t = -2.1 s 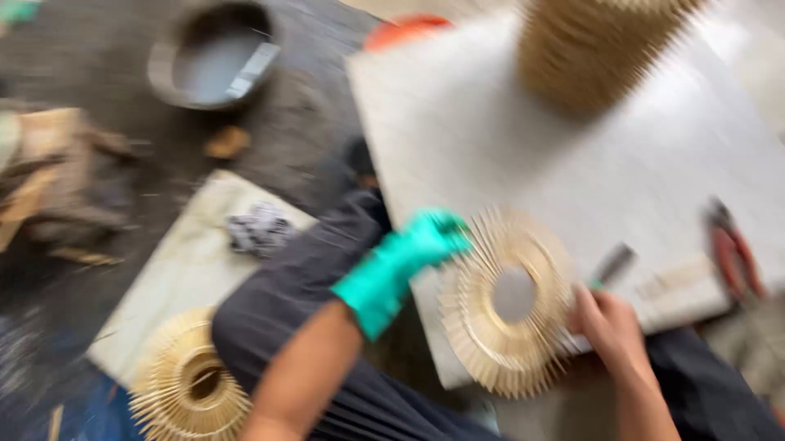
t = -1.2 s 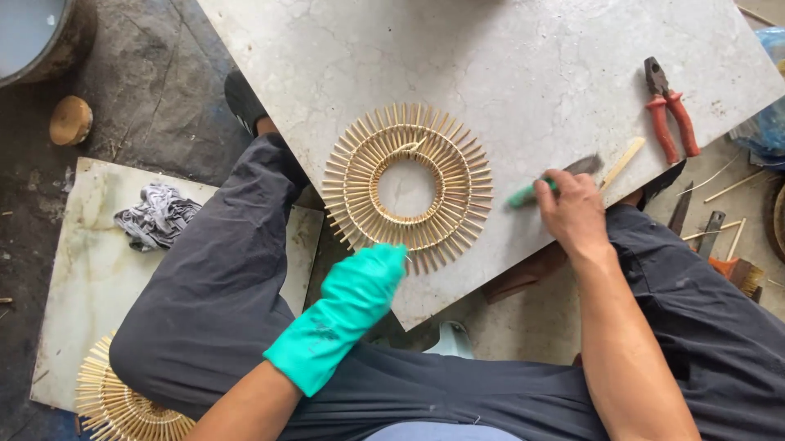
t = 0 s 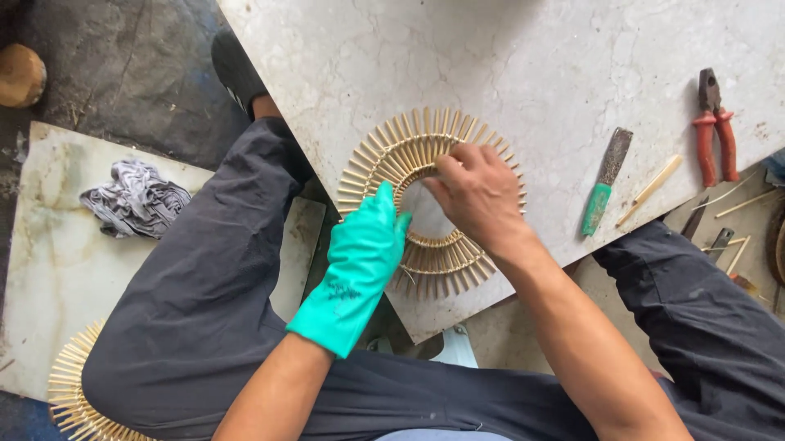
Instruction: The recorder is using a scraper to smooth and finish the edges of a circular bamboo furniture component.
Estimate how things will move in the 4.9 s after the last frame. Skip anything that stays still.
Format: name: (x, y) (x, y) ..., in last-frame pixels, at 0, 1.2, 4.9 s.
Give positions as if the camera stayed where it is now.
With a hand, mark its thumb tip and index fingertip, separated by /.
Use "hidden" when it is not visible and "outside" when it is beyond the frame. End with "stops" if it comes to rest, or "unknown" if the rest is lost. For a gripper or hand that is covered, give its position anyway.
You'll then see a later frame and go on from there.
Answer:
round bamboo spoke ring: (430, 203) (432, 198) (159, 321)
left hand: (406, 216)/(384, 186) (440, 243)/(425, 244) (211, 305)/(177, 300)
right hand: (430, 183)/(446, 174) (468, 189)/(479, 196) outside

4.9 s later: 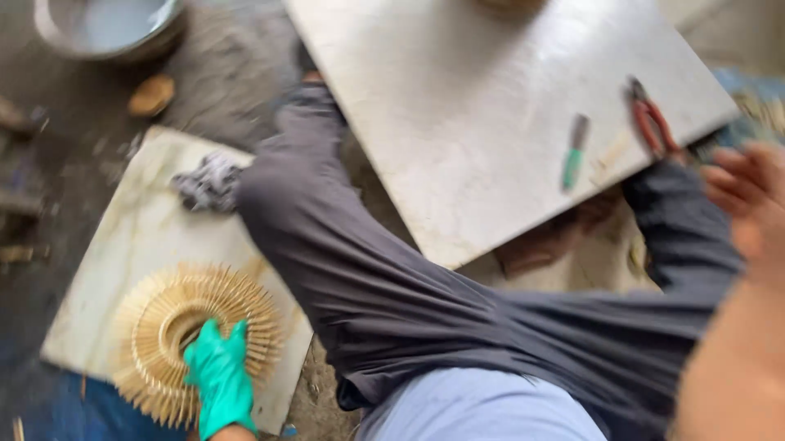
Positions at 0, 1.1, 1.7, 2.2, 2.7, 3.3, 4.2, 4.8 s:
round bamboo spoke ring: (196, 339) (216, 335) stops
left hand: (241, 328)/(211, 325) (488, 235)/(493, 214) (489, 228)/(491, 213) (471, 218)/(484, 213) (480, 223)/(491, 213) (475, 229)/(488, 216) stops
right hand: (766, 151)/(742, 159) (527, 251)/(515, 254) (513, 247)/(506, 252) (507, 251)/(499, 257) (499, 254)/(492, 259) (501, 259)/(494, 265) (505, 256)/(498, 263) (499, 260)/(495, 266)

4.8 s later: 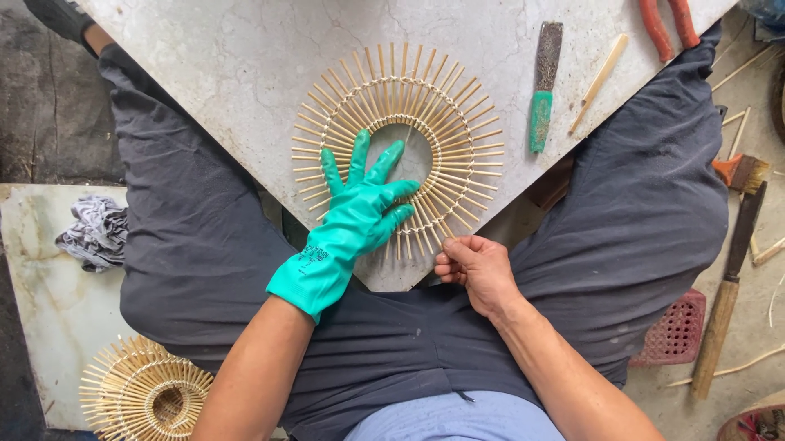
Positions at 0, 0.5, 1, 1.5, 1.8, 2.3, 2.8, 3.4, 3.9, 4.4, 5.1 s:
left hand: (407, 215)/(410, 188) (407, 217)/(407, 192) (410, 216)/(414, 192) (409, 221)/(415, 197) (397, 215)/(402, 193) (405, 214)/(409, 186) (405, 216)/(410, 189) (401, 219)/(412, 186) (386, 214)/(403, 189) (394, 212)/(403, 192) (404, 222)/(408, 191)

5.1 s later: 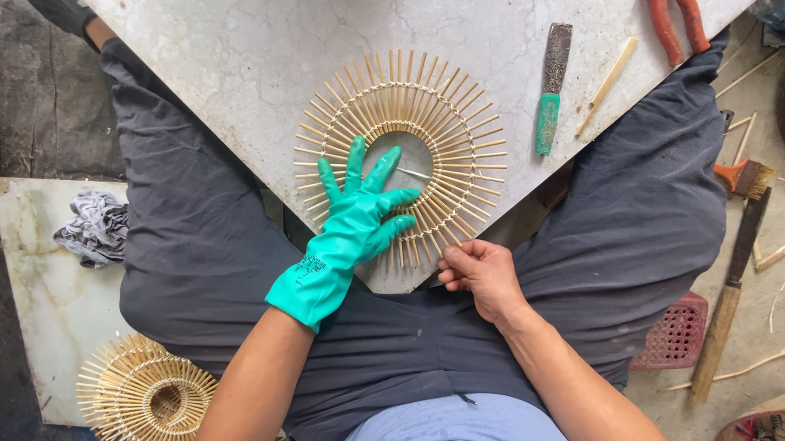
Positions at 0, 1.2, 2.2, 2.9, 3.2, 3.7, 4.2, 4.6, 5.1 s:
round bamboo spoke ring: (400, 160) (399, 156) (421, 171) (412, 166) (409, 166) (404, 169) (410, 170) (408, 165) (408, 162)
left hand: (414, 224)/(419, 193) (414, 218)/(418, 191) (420, 240)/(426, 210) (422, 227)/(428, 195) (426, 225)/(430, 193) (425, 225)/(430, 185) (424, 226)/(423, 202) (428, 222)/(431, 190) (422, 219)/(432, 183)
right hand: (450, 248)/(448, 256) (451, 245)/(448, 253) (475, 222)/(471, 229) (455, 259)/(452, 267) (454, 253)/(452, 262) (461, 245)/(454, 256) (464, 249)/(459, 258) (468, 242)/(463, 252) (468, 239)/(462, 249)

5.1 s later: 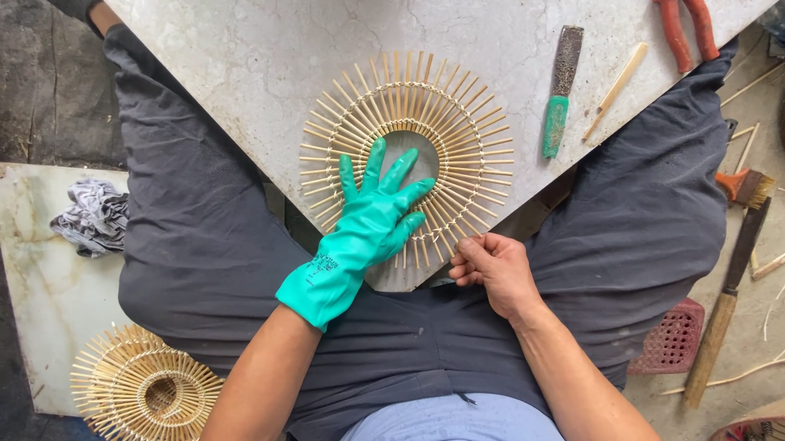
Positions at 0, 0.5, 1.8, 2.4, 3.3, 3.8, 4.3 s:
round bamboo spoke ring: (406, 160) (407, 160) (400, 164) (384, 159) (406, 166) (422, 168) (425, 172)
left hand: (419, 218)/(430, 182) (415, 217)/(405, 175) (419, 221)/(419, 196) (410, 226)/(412, 190) (426, 237)/(419, 196) (435, 237)/(437, 198) (444, 240)/(445, 192)
right hand: (465, 238)/(459, 249) (468, 237)/(458, 250) (464, 237)/(454, 251) (453, 250)/(448, 263) unknown

